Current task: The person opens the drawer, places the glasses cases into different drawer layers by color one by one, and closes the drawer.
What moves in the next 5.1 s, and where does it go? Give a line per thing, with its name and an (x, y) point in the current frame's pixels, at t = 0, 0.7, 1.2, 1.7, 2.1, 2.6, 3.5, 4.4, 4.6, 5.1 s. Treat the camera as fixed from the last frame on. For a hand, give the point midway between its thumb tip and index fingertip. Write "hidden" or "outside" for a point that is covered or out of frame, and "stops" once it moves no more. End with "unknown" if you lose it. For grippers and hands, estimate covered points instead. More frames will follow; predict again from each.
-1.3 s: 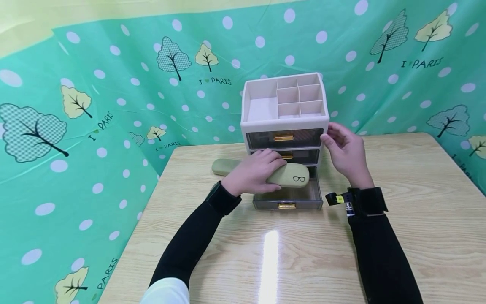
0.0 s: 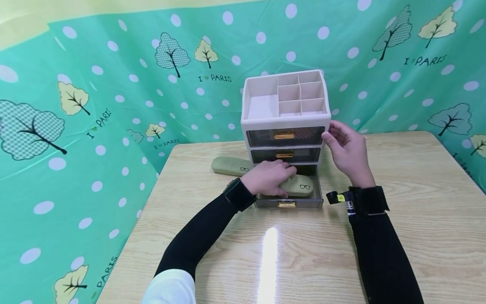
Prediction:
olive green glasses case: (287, 185) (287, 186) (286, 185) (286, 178) stops
left hand: (288, 188) (286, 192) (285, 192) (285, 184) (283, 176) (285, 176) (266, 176) (232, 166) stops

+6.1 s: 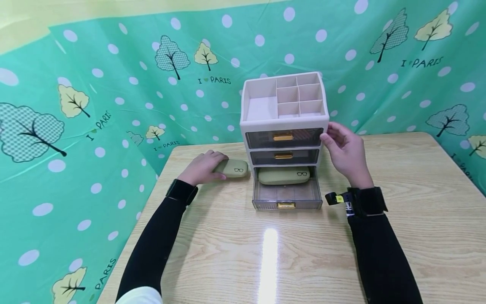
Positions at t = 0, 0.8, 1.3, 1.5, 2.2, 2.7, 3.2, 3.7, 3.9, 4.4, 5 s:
olive green glasses case: (226, 168) (234, 173) (263, 175) (275, 176) (291, 182) (290, 185) (290, 187) (290, 188) (289, 188) (290, 190) (288, 185)
left hand: (224, 169) (231, 175) (260, 177) (271, 179) (290, 186) (290, 188) (287, 192) (284, 193) (284, 194) (284, 193) (294, 202)

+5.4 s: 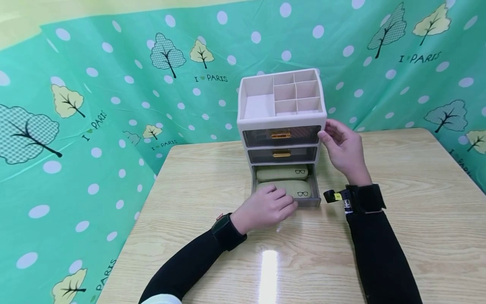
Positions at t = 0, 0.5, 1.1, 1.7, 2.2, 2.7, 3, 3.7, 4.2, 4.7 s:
translucent gray drawer with gold handle: (286, 194) (285, 194) (286, 194) (285, 191) (284, 187) (284, 184) (283, 180) (283, 179) (283, 176) (283, 173)
left hand: (293, 206) (290, 207) (287, 206) (286, 203) (284, 195) (284, 192) (284, 189) (283, 187) (283, 183) (283, 179)

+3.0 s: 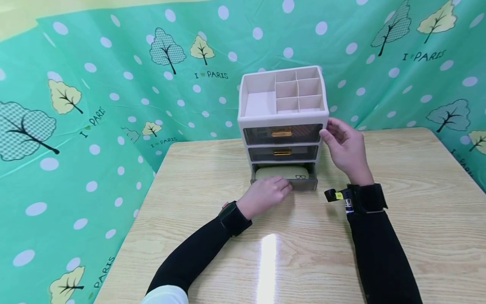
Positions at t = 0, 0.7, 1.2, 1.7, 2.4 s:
left hand: (284, 188) (284, 186) (283, 182) (283, 178) unknown

